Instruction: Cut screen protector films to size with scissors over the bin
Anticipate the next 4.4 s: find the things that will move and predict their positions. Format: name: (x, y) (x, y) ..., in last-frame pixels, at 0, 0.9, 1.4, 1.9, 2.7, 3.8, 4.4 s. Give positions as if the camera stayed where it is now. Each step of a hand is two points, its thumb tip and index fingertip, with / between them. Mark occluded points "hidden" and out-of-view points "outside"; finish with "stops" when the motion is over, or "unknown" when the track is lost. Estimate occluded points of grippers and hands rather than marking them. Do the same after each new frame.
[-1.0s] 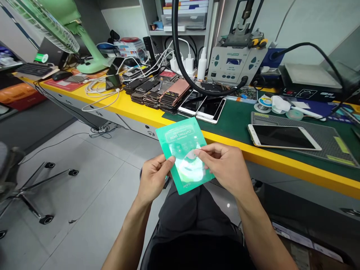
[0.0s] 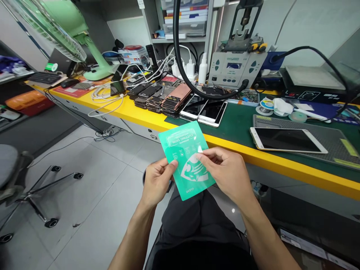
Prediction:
left hand: (176, 161)/(179, 169) (174, 163)/(177, 175) stops

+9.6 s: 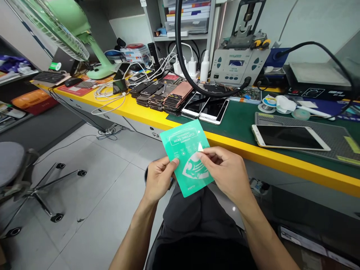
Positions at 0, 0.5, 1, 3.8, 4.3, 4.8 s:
green screen protector film sheet: (187, 157) (185, 156) (190, 163) (150, 120) (142, 121) (78, 133)
left hand: (177, 160)/(178, 171) (178, 160)/(180, 164) (178, 164)/(181, 166) (152, 126)/(146, 113) (147, 128)/(138, 115) (84, 136)/(78, 127)

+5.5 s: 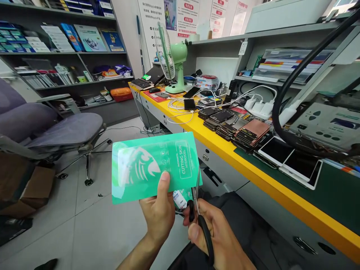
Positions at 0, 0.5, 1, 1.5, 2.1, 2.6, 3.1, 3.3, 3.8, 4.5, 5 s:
black-handled scissors: (198, 211) (199, 209) (194, 209) (191, 209) (190, 209) (192, 204) (194, 203) (193, 204) (194, 200) (194, 195) (196, 193)
left hand: (165, 173)/(162, 168) (169, 171)/(165, 171) (165, 173)/(156, 164) (163, 172)/(158, 169) (164, 170)/(159, 167) (169, 172)/(164, 171) (171, 172)/(166, 171) (172, 173)/(166, 174) (172, 174)/(166, 174) stops
right hand: (190, 225)/(187, 224) (188, 227)/(190, 219) (184, 225)/(186, 223) (180, 226)/(185, 226) (177, 226)/(184, 231) (183, 214)/(186, 226) (185, 216)/(189, 226) (184, 214)/(190, 227) (184, 213)/(187, 224) (188, 199)/(189, 221) (190, 196)/(190, 218)

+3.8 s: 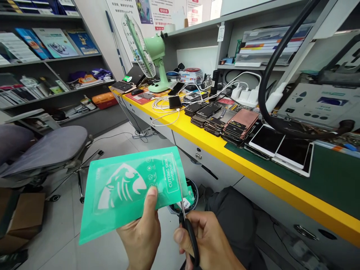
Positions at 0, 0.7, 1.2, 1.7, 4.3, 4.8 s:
green screen protector film sheet: (134, 191) (135, 192) (138, 192) (140, 191) (148, 184) (145, 185)
black-handled scissors: (184, 214) (184, 209) (186, 205) (187, 203) (188, 201) (188, 201)
left hand: (155, 189)/(149, 191) (158, 188)/(151, 195) (159, 190)/(152, 193) (161, 190)/(153, 191) (164, 185)/(158, 187) (164, 184)/(159, 187)
right hand: (170, 239)/(180, 244) (174, 219)/(182, 239) (177, 215)/(182, 236) (178, 212)/(181, 232) (174, 208)/(177, 218) (175, 207)/(179, 221)

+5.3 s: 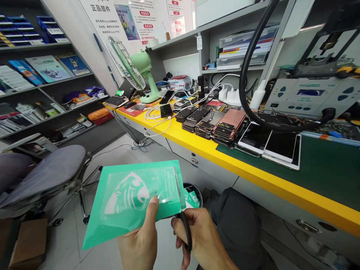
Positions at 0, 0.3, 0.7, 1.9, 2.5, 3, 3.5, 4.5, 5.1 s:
green screen protector film sheet: (136, 201) (136, 201) (137, 200) (135, 204) (135, 203) (141, 200) (151, 198) (161, 192) (170, 197)
black-handled scissors: (182, 212) (181, 212) (182, 209) (181, 216) (180, 213) (179, 211) (179, 207) (179, 202) (182, 204)
right hand: (166, 222)/(176, 236) (164, 220)/(173, 235) (170, 220)/(174, 230) (167, 224)/(171, 235) (171, 223)/(171, 232) (169, 222)/(170, 228) (172, 217)/(172, 222) (173, 203)/(172, 206) (179, 202)/(179, 205)

